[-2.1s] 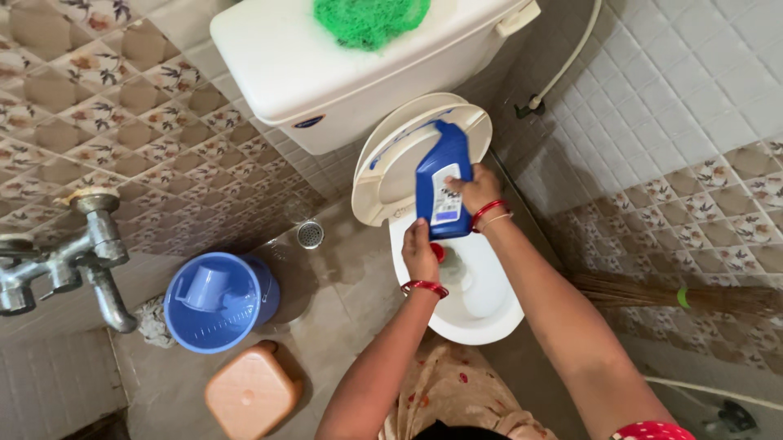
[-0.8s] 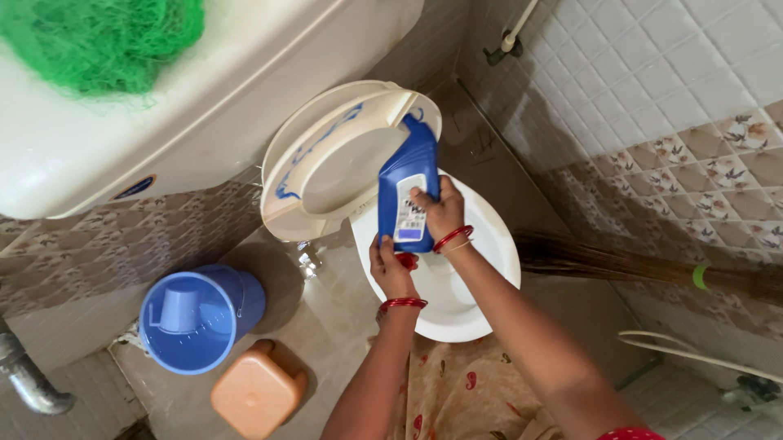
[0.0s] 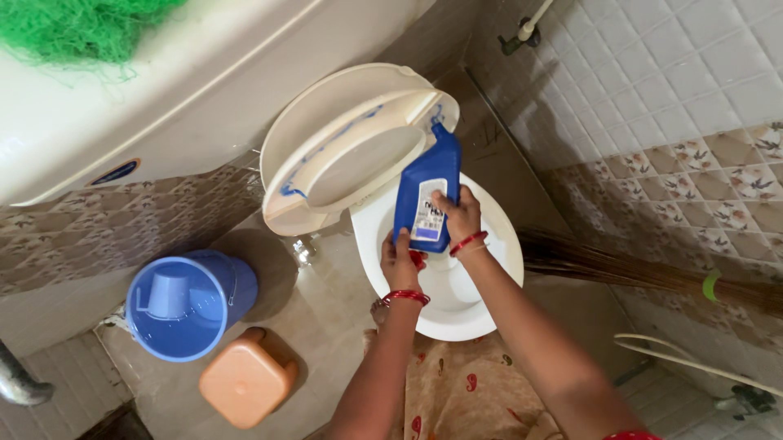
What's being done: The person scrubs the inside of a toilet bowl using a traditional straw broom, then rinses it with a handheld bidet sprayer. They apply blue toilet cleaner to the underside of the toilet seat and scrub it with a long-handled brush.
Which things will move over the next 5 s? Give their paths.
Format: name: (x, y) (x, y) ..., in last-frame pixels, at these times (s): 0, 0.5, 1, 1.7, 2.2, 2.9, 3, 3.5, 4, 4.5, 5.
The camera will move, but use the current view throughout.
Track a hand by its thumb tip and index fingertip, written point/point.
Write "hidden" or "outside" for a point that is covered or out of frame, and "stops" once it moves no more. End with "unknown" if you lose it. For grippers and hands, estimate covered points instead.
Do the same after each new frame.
blue toilet cleaner bottle: (429, 192) (417, 194) (426, 194) (373, 244) (328, 214) (337, 218) (334, 219) (379, 252) (355, 244) (360, 251) (404, 271)
red bottle cap: (417, 259) (415, 247) (425, 253) (378, 297) (390, 274) (380, 264) (377, 265) (378, 280) (346, 290) (333, 288) (336, 241)
left hand: (403, 230)/(404, 228) (405, 217)/(402, 225) (416, 224)/(403, 220) (357, 270)/(367, 271) (348, 257)/(362, 241) (335, 241)/(348, 228) (336, 244)/(349, 233) (355, 254)/(348, 249) (324, 266)/(330, 261) (317, 273)/(329, 269) (316, 228)/(331, 241)
right hand: (436, 194)/(440, 193) (426, 191)/(426, 193) (436, 187)/(435, 189) (376, 235)/(379, 235) (362, 233)/(362, 216) (359, 230)/(355, 215) (359, 230)/(357, 219) (381, 242)/(384, 237) (364, 235)/(362, 238) (365, 244)/(366, 242) (406, 262)/(400, 238)

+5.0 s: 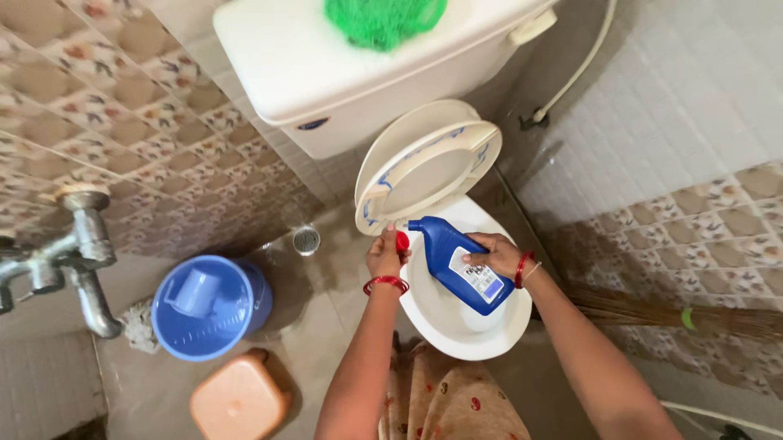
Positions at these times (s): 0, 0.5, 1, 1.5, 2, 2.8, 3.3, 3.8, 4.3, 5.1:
blue toilet cleaner bottle: (464, 266) (477, 250) (484, 226) (461, 203) (437, 67) outside outside outside outside hidden
red bottle cap: (401, 242) (413, 203) (425, 160) (391, 120) outside outside outside outside outside hidden
straw broom with green band: (667, 315) (667, 315) (667, 315) (667, 315) (667, 315) (667, 315) (667, 315) (667, 315) (667, 315) (648, 305)
left hand: (391, 225)/(399, 240) (415, 187)/(415, 183) (434, 142)/(422, 159) (429, 103)/(409, 117) (367, 26)/(341, 22) (317, 18)/(313, 21) (316, 28)/(328, 28) (395, 60)/(414, 60) (559, 212)/(568, 224) (623, 301)/(600, 296)
right hand: (463, 262)/(457, 245) (473, 240)/(467, 210) (481, 215)/(478, 186) (459, 190)/(453, 169) (463, 75)/(471, 47) outside/(420, 2) outside/(450, 6) (579, 65)/(521, 66) (685, 251)/(635, 241) (687, 296)/(722, 295)

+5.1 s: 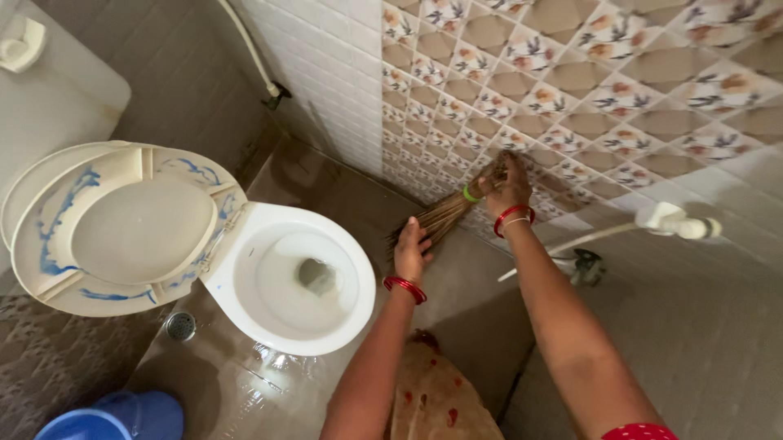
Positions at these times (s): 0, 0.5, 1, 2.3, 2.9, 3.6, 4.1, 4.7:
straw broom with green band: (456, 203) (424, 249) (388, 268) (268, 344) (261, 362) (255, 363) (270, 351) (270, 334)
left hand: (412, 220)/(413, 221) (413, 221)/(400, 224) (379, 297)/(373, 270) outside/(256, 398) outside/(249, 390) (268, 436)/(242, 390) (297, 418)/(266, 378) (309, 414)/(271, 376)
right hand: (482, 175)/(508, 156) (447, 209)/(444, 221) (396, 250)/(384, 260) (247, 354)/(263, 325) (242, 376)/(262, 340) (233, 375)/(233, 337) (255, 374)/(256, 330) (262, 358)/(269, 302)

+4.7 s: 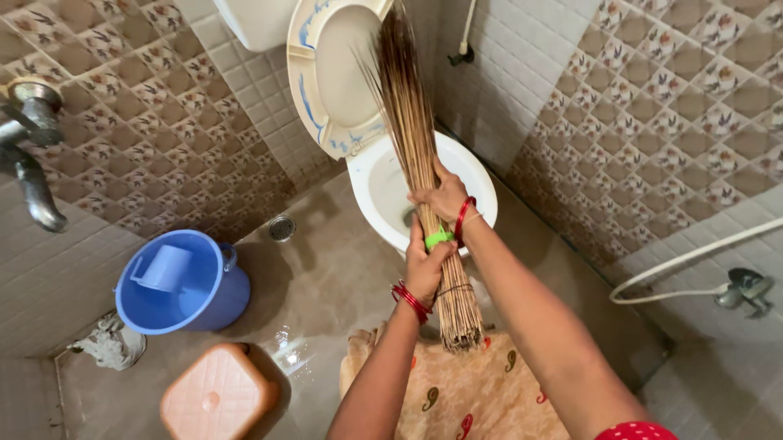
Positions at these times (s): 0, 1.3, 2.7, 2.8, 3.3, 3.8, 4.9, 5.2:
straw broom with green band: (423, 186) (423, 212) (421, 194) (417, 180) (414, 177) (420, 194) (412, 169) (418, 191)
left hand: (450, 245)/(419, 211) (419, 256)/(421, 226) (436, 227)/(428, 212) (434, 230)/(423, 210) (435, 223)/(427, 208) (435, 220)/(427, 206) (435, 218)/(419, 193) (438, 219)/(424, 195)
right hand: (414, 196)/(432, 161) (411, 194)/(418, 185) (411, 188)/(410, 162) (410, 186)/(414, 157) (408, 182)/(408, 163) (406, 187)/(404, 172) (409, 170)/(408, 142) (411, 181)/(410, 158)

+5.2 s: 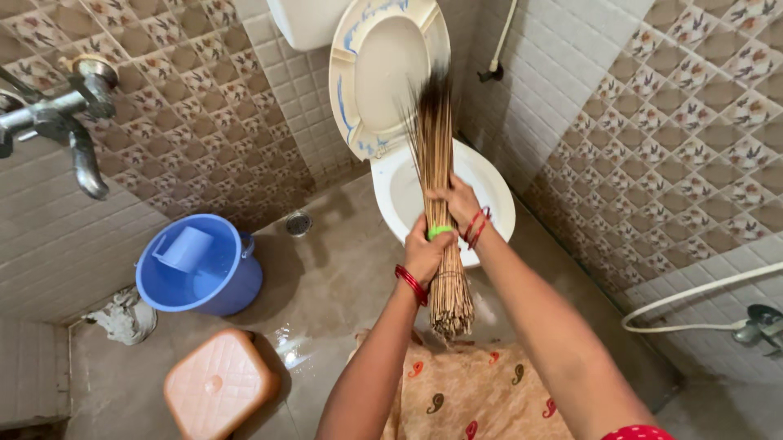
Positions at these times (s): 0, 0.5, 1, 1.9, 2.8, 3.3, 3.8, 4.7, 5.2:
straw broom with green band: (437, 202) (452, 198) (424, 198) (476, 180) (457, 197) (469, 229) (442, 238) (447, 203) (485, 253)
left hand: (455, 230)/(442, 206) (463, 255)/(431, 213) (465, 260)/(426, 228) (513, 226)/(465, 196) (463, 219)/(460, 201) (462, 212)/(452, 209) (440, 227)/(437, 223) (443, 201)/(435, 187) (479, 240)/(476, 233)
right hand: (431, 191)/(431, 169) (441, 204)/(453, 181) (414, 217)/(423, 165) (461, 189)/(471, 155) (466, 222)/(474, 167) (476, 242)/(468, 194) (450, 250)/(440, 219) (464, 223)/(456, 177) (489, 268)/(487, 230)

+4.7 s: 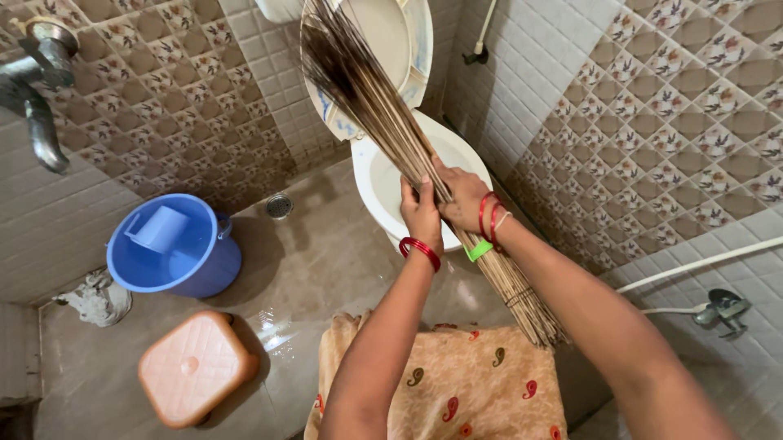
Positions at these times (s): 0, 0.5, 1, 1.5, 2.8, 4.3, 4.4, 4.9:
straw broom with green band: (431, 186) (468, 238) (484, 216) (466, 202) (593, 219) (631, 142) (634, 142) (628, 138)
left hand: (426, 183)/(419, 170) (462, 225)/(459, 219) (483, 214)/(474, 206) (453, 210)/(444, 207) (596, 197)/(580, 183) (625, 114)/(609, 126) (628, 114)/(611, 127) (649, 121)/(620, 123)
right hand: (447, 206)/(440, 159) (471, 253)/(470, 215) (468, 206)/(470, 191) (459, 205)/(454, 195) (598, 202)/(585, 209) (680, 141)/(648, 142) (677, 142)/(655, 140) (637, 144)/(659, 123)

